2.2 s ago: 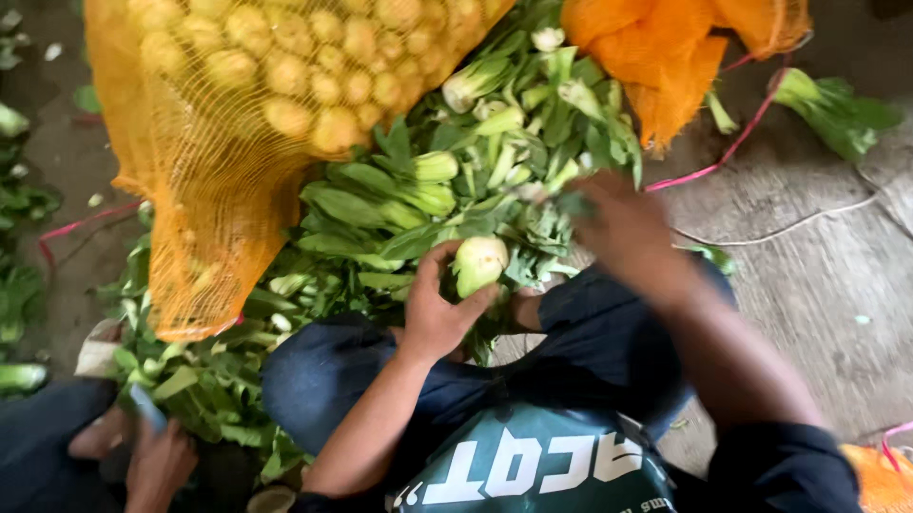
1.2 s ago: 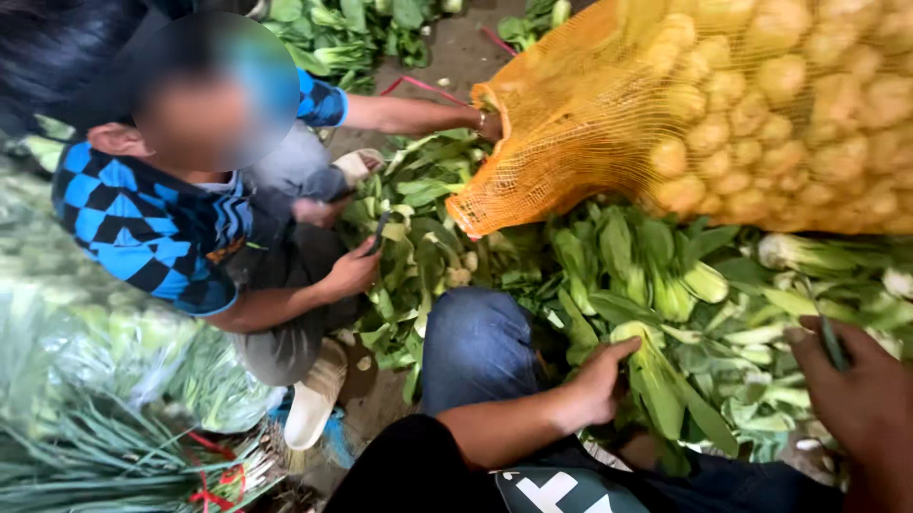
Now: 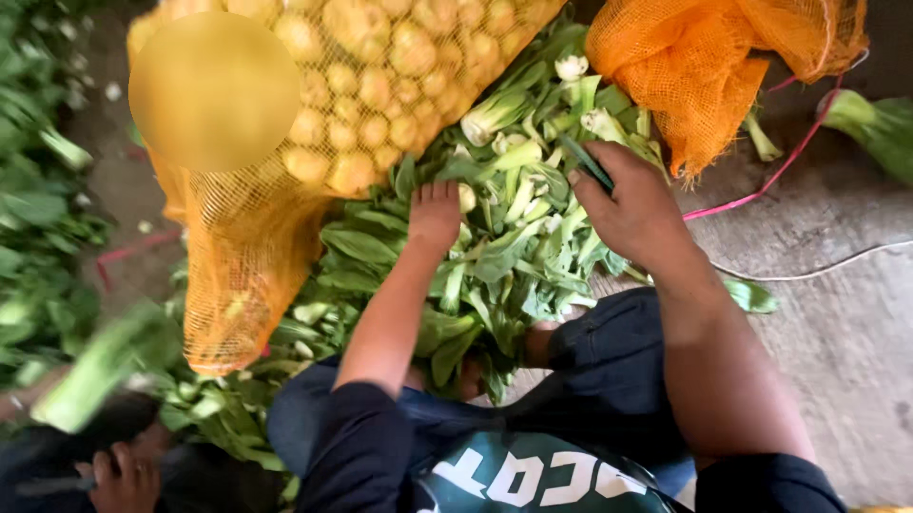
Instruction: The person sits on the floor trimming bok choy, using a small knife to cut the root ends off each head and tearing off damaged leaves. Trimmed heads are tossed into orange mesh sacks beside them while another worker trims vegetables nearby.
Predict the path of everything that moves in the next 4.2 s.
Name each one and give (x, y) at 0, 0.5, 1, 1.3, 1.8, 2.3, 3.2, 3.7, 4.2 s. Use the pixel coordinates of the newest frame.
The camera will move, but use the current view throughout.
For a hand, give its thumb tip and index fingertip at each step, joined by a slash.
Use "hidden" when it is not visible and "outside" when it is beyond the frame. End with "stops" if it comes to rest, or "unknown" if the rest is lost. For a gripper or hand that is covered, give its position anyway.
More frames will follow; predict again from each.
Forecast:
small green-handled knife: (585, 160) (478, 278) (486, 282) (521, 237) (518, 236) (532, 236) (547, 206) (538, 194) (476, 289)
bok choy head: (456, 200) (444, 269) (459, 285) (459, 291) (467, 250) (498, 266) hidden hidden hidden
bok choy head: (430, 217) (430, 217) (430, 217) (430, 217) (430, 217) (430, 217) (430, 217) (451, 222) (438, 291)
left hand: (459, 207)/(453, 174) (463, 295)/(425, 249) (475, 310)/(438, 268) (470, 309)/(436, 266) (496, 276)/(446, 237) (494, 292)/(478, 244) (441, 290)/(446, 275) (452, 227)/(461, 200) (454, 313)/(420, 256)
right hand: (574, 178)/(582, 154) (512, 284)/(500, 249) (519, 294)/(504, 266) (527, 264)/(523, 244) (497, 259)/(498, 225) (525, 268)/(507, 232) (529, 222)/(533, 189) (543, 210)/(546, 177) (515, 292)/(490, 252)

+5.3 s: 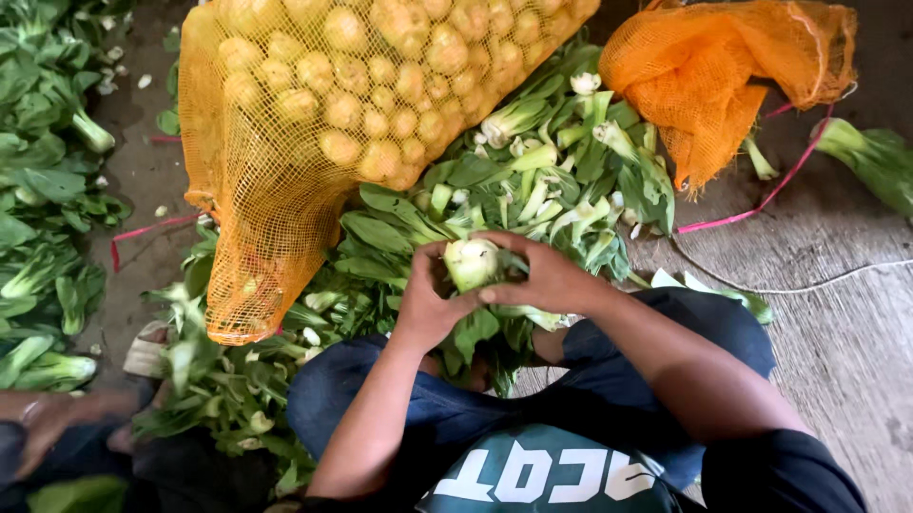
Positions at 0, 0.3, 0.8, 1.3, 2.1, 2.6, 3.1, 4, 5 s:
small green-handled knife: (525, 227) (531, 216) (553, 220) (511, 262) (546, 253) (541, 181) (545, 193) (488, 268) hidden
bok choy head: (472, 271) (513, 298) (521, 296) (477, 278) (487, 274) (461, 293) hidden hidden hidden
bok choy head: hidden hidden hidden hidden hidden hidden (420, 234) (423, 254) (496, 267)
left hand: (481, 289)/(451, 246) (453, 234)/(446, 220) (523, 292)/(525, 260) (494, 296)/(464, 253) (504, 297)/(479, 251) (443, 253)/(441, 238) (387, 225)/(393, 205) (444, 280)/(409, 225) (449, 238)/(409, 201)
right hand: (491, 298)/(484, 239) (512, 262)/(513, 250) (541, 261)/(547, 242) (535, 271)/(517, 240) (527, 267)/(519, 234) (526, 211)/(531, 196) (518, 200)/(519, 182) (521, 273)/(501, 238) (499, 296)/(504, 218)

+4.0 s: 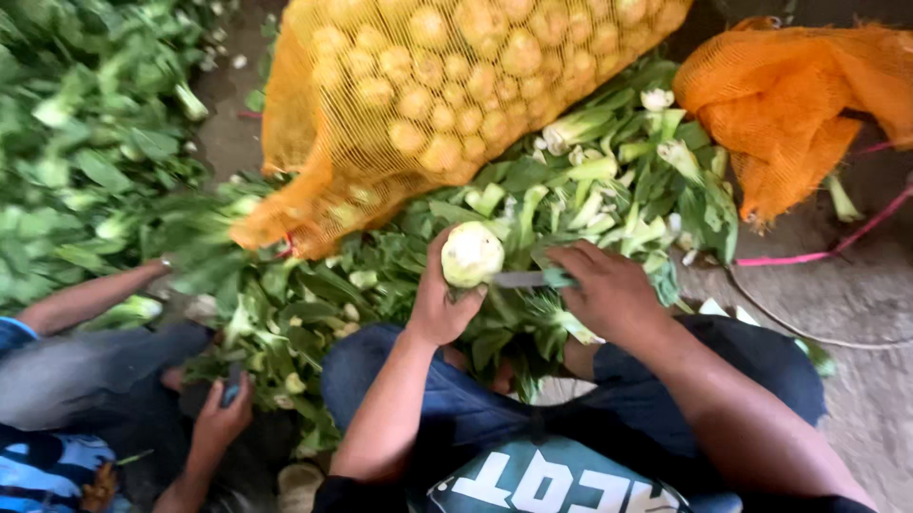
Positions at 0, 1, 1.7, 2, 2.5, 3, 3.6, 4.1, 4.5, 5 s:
small green-handled knife: (534, 279) hidden (534, 284) (543, 281) (546, 280) (595, 254) (580, 215) (683, 176) (672, 198) (562, 243)
bok choy head: (471, 256) (541, 280) (514, 266) (521, 272) (518, 274) (505, 282) (462, 268) hidden hidden hidden
left hand: (487, 285)/(461, 226) (498, 244)/(464, 203) (537, 294)/(492, 243) (541, 300)/(500, 249) (538, 301)/(498, 250) (533, 299)/(488, 250) (414, 248)/(418, 240) (452, 198)/(449, 191) (438, 289)/(438, 256) (397, 265)/(391, 244)
right hand: (566, 289)/(551, 251) (540, 309)/(556, 231) (573, 298)/(554, 255) (575, 297)/(561, 262) (579, 296)/(567, 267) (601, 276)/(599, 254) (570, 230)/(574, 218) (642, 176)/(646, 168) (639, 196)/(646, 181) (536, 251)/(536, 231)

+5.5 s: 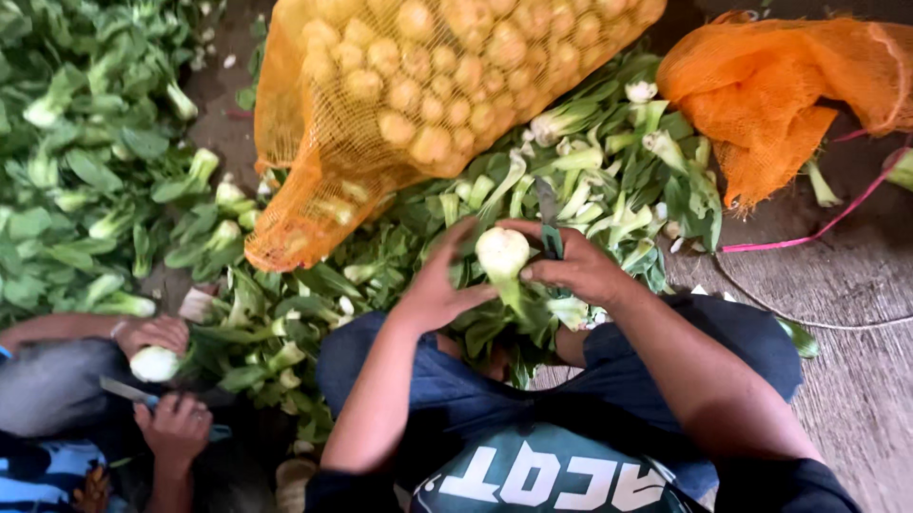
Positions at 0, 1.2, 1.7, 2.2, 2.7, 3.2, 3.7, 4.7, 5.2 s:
small green-handled knife: (549, 224) (542, 253) (559, 244) (496, 220) (417, 251) (468, 247) (439, 251) (423, 215) (599, 61)
bok choy head: (505, 262) (493, 261) (481, 252) (466, 271) (420, 275) (458, 269) (440, 284) (384, 258) hidden
left hand: (489, 293)/(466, 225) (510, 281)/(484, 243) (504, 268)/(461, 233) (456, 245)/(432, 239) (395, 278)/(383, 256) (406, 261)/(398, 231) (406, 281)/(413, 251) (320, 263)/(359, 247) (361, 210)/(360, 194)
right hand: (530, 276)/(501, 225) (557, 271)/(551, 248) (555, 258)/(564, 253) (493, 242)/(490, 241) (423, 292)/(399, 246) (473, 287)/(444, 246) (425, 280)/(417, 248) (430, 229)/(418, 203) (574, 68)/(578, 63)

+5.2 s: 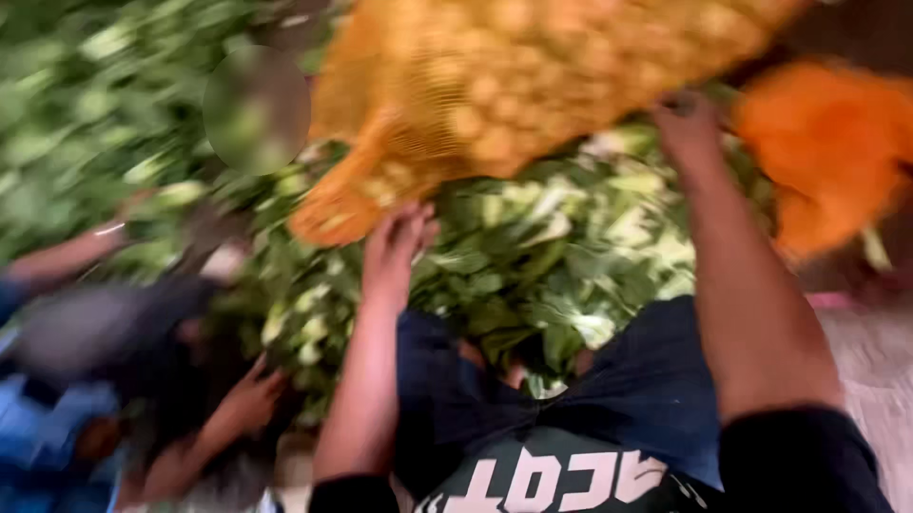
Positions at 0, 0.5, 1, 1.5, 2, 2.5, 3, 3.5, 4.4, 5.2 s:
small green-handled knife: (678, 103) (604, 126) (641, 141) (710, 204) (614, 263) (610, 261) (594, 241) (506, 235) (493, 279) (544, 252)
bok choy head with splayed leaves: (635, 150) (649, 148) (660, 147) (708, 210) (698, 211) stops
filled orange mesh sack: (506, 86) (506, 86) (506, 86) (506, 86) (506, 86) (506, 86) (518, 71) (531, 40) outside (557, 19)
left hand: (411, 217)/(411, 199) (485, 202)/(481, 185) (470, 212)/(467, 201) (448, 229)/(426, 218) (522, 300)/(519, 285) (435, 253)/(429, 253) (328, 201)/(313, 199) (438, 258)/(431, 237) (253, 210)/(284, 206) (260, 310)/(288, 310)
right hand: (650, 106)/(654, 101) (601, 143)/(621, 109) (644, 160)/(670, 123) (666, 219)/(680, 194) (580, 265)/(584, 238) (582, 266)/(587, 239) (571, 249)/(572, 218) (486, 251)/(485, 234) (484, 288)/(473, 270) (533, 263)/(523, 237)

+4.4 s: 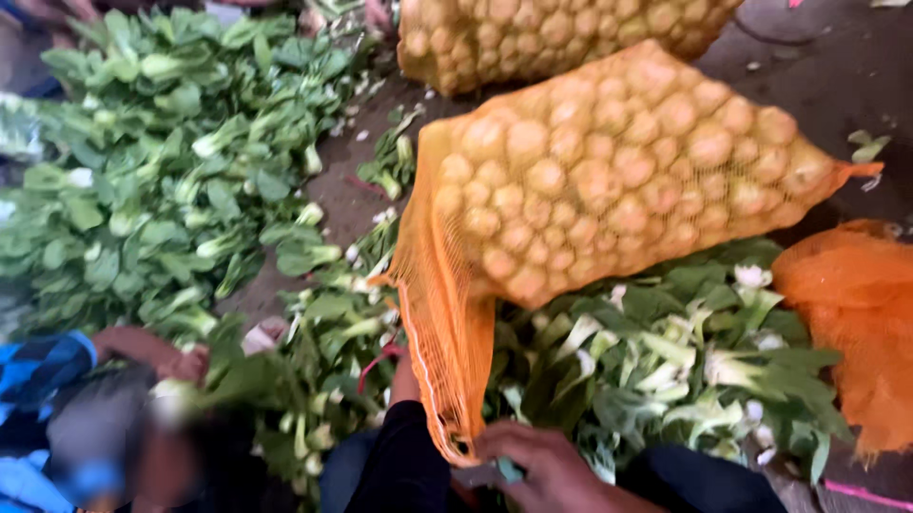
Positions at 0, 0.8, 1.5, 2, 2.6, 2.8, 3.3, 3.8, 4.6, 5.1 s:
small green-handled knife: (506, 467) (567, 431) (604, 449) (590, 443) (753, 447) (746, 437) (699, 474) (651, 512) outside outside
filled orange mesh sack: (606, 185) (595, 187) (603, 220) (506, 296) stops
bunch of bok choy: hidden hidden (398, 295) (209, 503) (552, 418) (535, 410) (551, 393) (534, 392) stops
bok choy head: hidden hidden hidden hidden hidden hidden hidden (586, 497) outside outside
left hand: (282, 337)/(313, 331) (269, 428)/(296, 432) (360, 286)/(358, 279) (211, 466)/(170, 439) (516, 400)/(499, 375) (511, 398)/(489, 371) (503, 403)/(461, 370) outside/(572, 462) outside/(604, 507) outside
right hand: (496, 475)/(486, 455) (554, 441)/(545, 410) (577, 450)/(578, 428) (579, 459)/(582, 432) (720, 446)/(727, 436) (722, 448)/(728, 435) (555, 478)/(567, 429) outside/(599, 463) outside outside

